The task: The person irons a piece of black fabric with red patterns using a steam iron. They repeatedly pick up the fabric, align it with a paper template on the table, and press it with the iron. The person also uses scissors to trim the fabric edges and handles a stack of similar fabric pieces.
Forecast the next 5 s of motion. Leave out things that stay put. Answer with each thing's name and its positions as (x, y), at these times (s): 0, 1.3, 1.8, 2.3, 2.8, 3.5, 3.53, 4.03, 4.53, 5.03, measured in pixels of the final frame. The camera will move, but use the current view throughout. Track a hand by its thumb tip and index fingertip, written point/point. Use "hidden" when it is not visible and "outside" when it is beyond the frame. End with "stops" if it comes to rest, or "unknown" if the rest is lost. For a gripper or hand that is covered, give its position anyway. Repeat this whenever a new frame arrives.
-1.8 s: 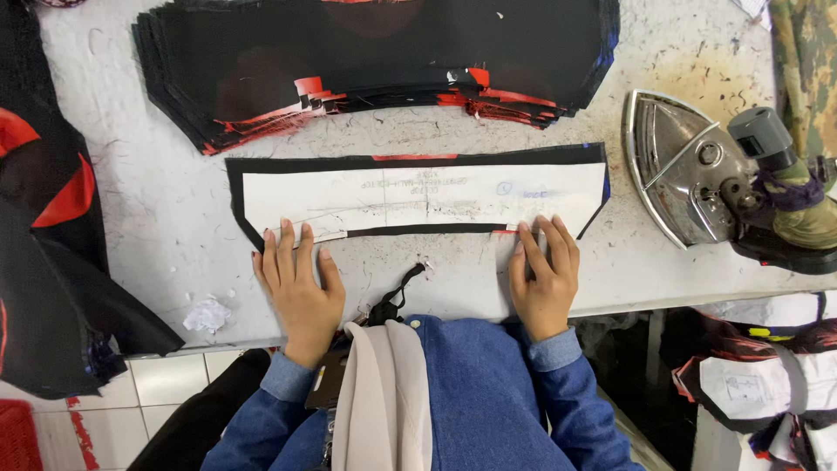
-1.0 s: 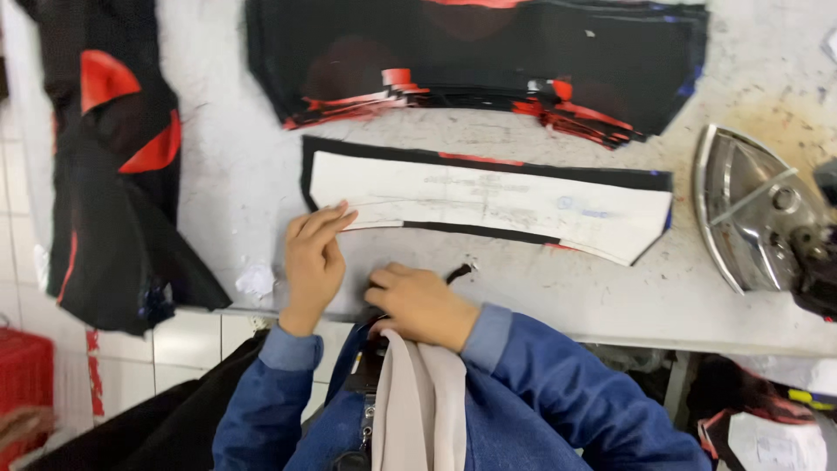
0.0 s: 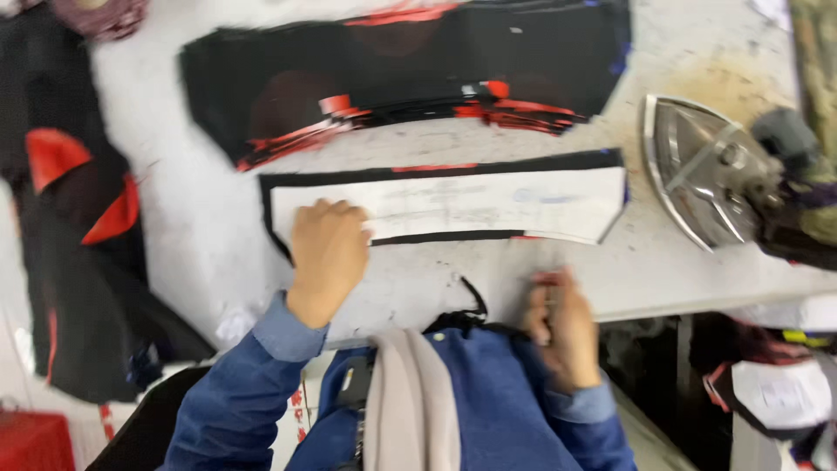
red-handled thread scissors: (551, 298) (520, 262) (387, 281) (377, 273) (381, 273) (381, 270) (382, 271) (381, 267) (341, 287) (316, 295)
left hand: (368, 235)/(365, 232) (517, 236)/(531, 226) (359, 243)/(368, 208) (362, 244)/(367, 207) (363, 244)/(367, 205) (361, 244)/(365, 205) (361, 244)/(364, 205) (361, 245)/(363, 206) (355, 223)/(365, 206) (487, 249)/(494, 231)
right hand: (567, 272)/(533, 278) (532, 252)/(513, 277) (392, 267)/(379, 300) (377, 263)/(365, 295) (378, 260)/(368, 293) (379, 262)/(372, 294) (379, 263)/(372, 295) (376, 257)/(371, 292) (329, 300)/(351, 284) (532, 252)/(528, 239)

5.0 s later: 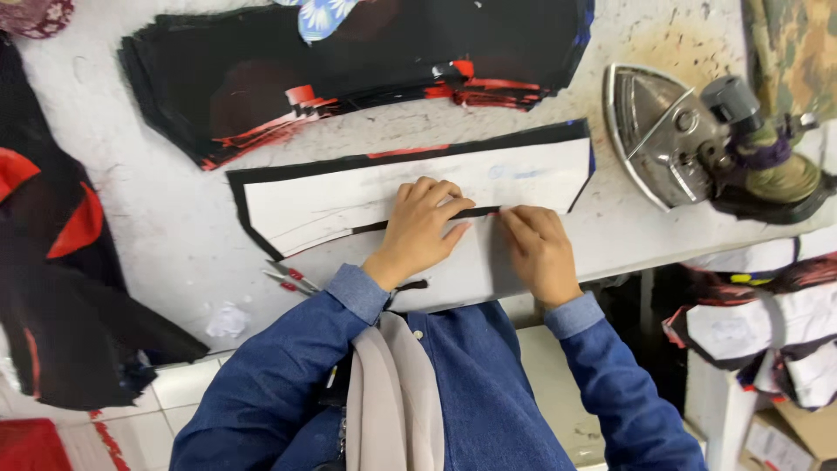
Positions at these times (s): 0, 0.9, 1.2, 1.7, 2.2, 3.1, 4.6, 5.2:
steam iron: (700, 144) (705, 145) (685, 173) (559, 231) (576, 212) (527, 219) (472, 236) (396, 219)
left hand: (465, 226)/(470, 208) (477, 213)/(463, 202) (472, 211)/(464, 205) (452, 187)/(450, 189) (437, 221)/(409, 190) (399, 232)/(369, 197) (361, 231)/(337, 206) (292, 237)/(262, 234)
right hand: (507, 224)/(502, 213) (701, 106)/(737, 75) (701, 172)/(702, 151) (506, 266)/(533, 229) (542, 229)/(574, 207) (480, 245)/(512, 221) (431, 291)/(461, 258) (342, 254)/(383, 235)

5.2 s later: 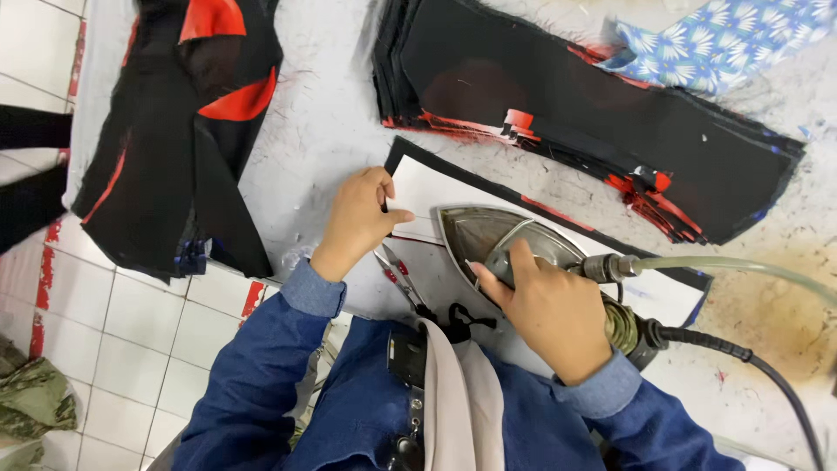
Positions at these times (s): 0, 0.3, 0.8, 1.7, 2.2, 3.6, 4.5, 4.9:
white paper template: (504, 209) (504, 209) (504, 209) (491, 346) (503, 322) (586, 254) stops
steam iron: (536, 268) (621, 306) (783, 361) (787, 354) stops
black fabric piece with red pattern: (539, 209) (539, 209) (539, 209) (539, 209) (537, 239) (610, 104) stops
left hand: (412, 218)/(391, 201) (411, 219)/(387, 203) (407, 217)/(386, 194) (387, 219)/(380, 182) (417, 182)/(406, 194) (303, 254)/(302, 244) (233, 265)/(233, 254) (218, 230)/(220, 217)
right hand: (475, 271)/(527, 280) (587, 309)/(626, 317) outside (609, 375)/(594, 332) (653, 294)/(673, 301) (594, 266)/(631, 246) (499, 339)/(488, 325) (383, 297)/(350, 276)

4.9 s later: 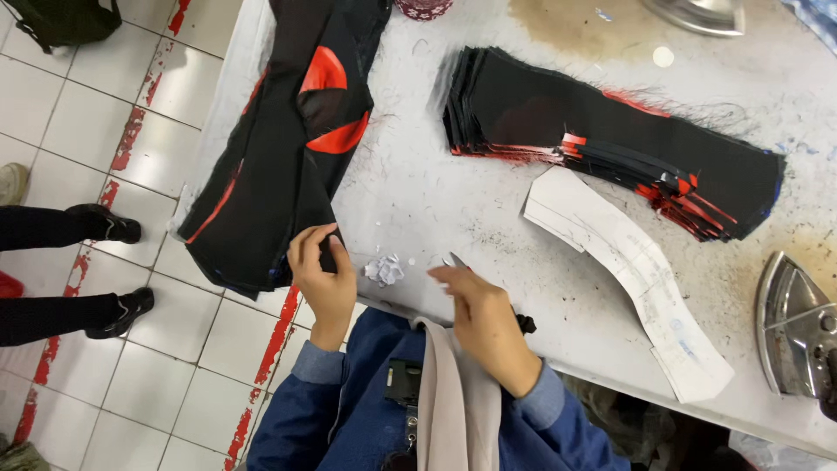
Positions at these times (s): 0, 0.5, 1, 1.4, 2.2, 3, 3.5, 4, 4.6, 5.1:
white paper template: (633, 262) (633, 262) (617, 322) (551, 322) stops
red-handled thread scissors: (454, 262) (425, 297) (429, 316) stops
black fabric piece with red circles: (307, 147) (305, 147) (294, 167) (326, 182) (398, 196) (427, 205) (543, 207) (635, 266) stops
left hand: (328, 239)/(331, 227) (297, 186)/(283, 183) (234, 166)/(239, 159) (316, 178)/(304, 163) (392, 193)/(373, 169) (410, 208)/(402, 197) (538, 248)/(545, 237) (678, 315)/(678, 301) (373, 228)/(357, 212) (522, 225)/(510, 196)
right hand: (467, 293)/(438, 276) (437, 308)/(443, 286) (565, 304)/(571, 252) (634, 277)/(633, 257) (677, 253)/(674, 253) (670, 252)/(665, 254) (698, 273)/(688, 275) (647, 307)/(653, 342) (681, 255)/(682, 251) (668, 257)/(665, 255)

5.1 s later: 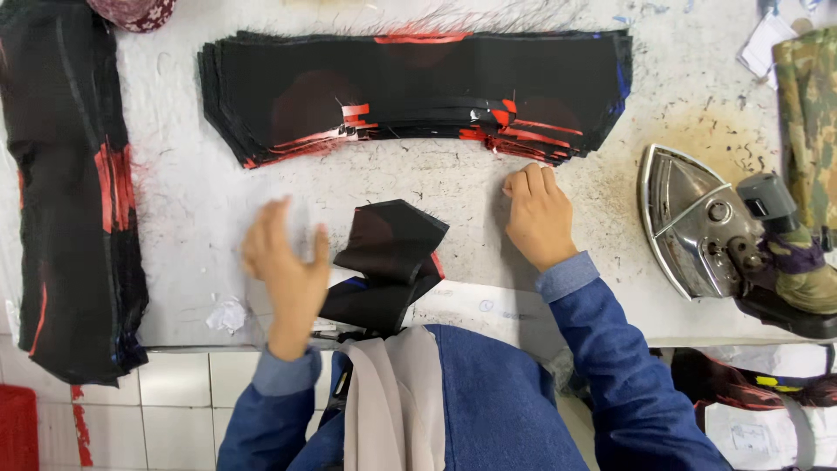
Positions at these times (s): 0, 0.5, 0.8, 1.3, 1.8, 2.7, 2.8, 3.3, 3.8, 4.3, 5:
black fabric piece with red circles: (388, 266) (389, 270) (407, 279) (415, 305) (504, 294) (437, 254) (425, 246) (422, 242) (426, 237) (444, 245) (440, 264)
small white sticker: hidden hidden hidden hidden hidden (378, 285) (370, 283) (370, 283) (370, 283) (388, 292) (417, 308)
left hand: (314, 227)/(285, 202) (389, 271)/(370, 261) (398, 250)/(395, 238) (415, 323)/(404, 266) (307, 309)/(297, 306) (266, 297)/(270, 293) (266, 294)/(271, 284) (327, 269)/(305, 229) (366, 284)/(350, 223) (375, 287)/(368, 279) (404, 325)/(397, 346)
right hand: (518, 193)/(513, 192) (575, 315)/(591, 332) (497, 308)/(487, 282) (441, 287)/(451, 252) (702, 257)/(716, 266) (665, 309)/(636, 300) (670, 305)/(641, 304) (621, 257)/(618, 238) (443, 291)/(432, 282) (416, 314)/(412, 321) (430, 306)/(438, 321)

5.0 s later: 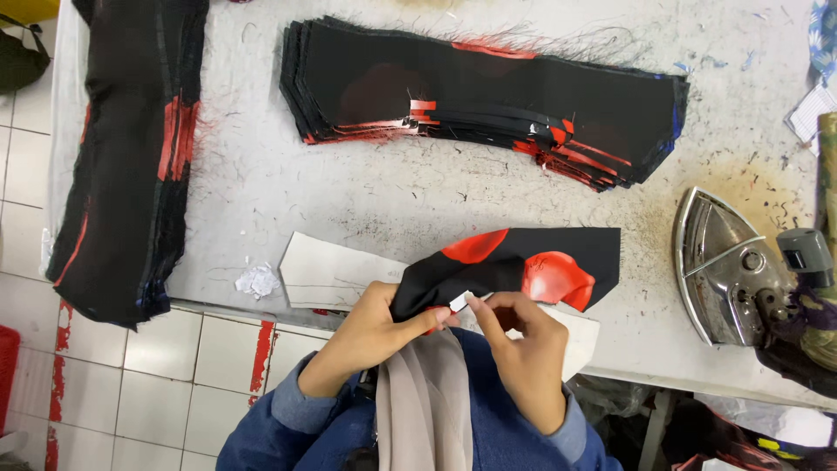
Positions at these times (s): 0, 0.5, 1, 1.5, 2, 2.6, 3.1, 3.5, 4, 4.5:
black fabric piece with red circles: (481, 266) (489, 272) (496, 272) (498, 272) (499, 271) (502, 270) (504, 270) (501, 271) (502, 266) (449, 263)
small white sticker: (460, 301) (464, 304) (473, 322) (477, 323) (480, 326) (486, 322) (486, 324) (490, 312) (510, 300) (438, 302)
left hand: (449, 313)/(437, 333) (453, 322)/(406, 333) (462, 337)/(436, 347) (466, 336)/(457, 346) (466, 339)/(461, 347) (471, 338)/(446, 351) (469, 340)/(431, 353) (470, 330)/(474, 340) (478, 315)/(472, 323) (423, 327)/(421, 291)
right hand: (474, 301)/(478, 317) (465, 329)/(463, 315) (475, 338)/(474, 340) (484, 340)/(480, 335) (484, 343)/(476, 336) (495, 335)/(483, 331) (489, 334)/(486, 335) (490, 316)/(490, 324) (532, 290)/(529, 294) (443, 301)/(451, 310)

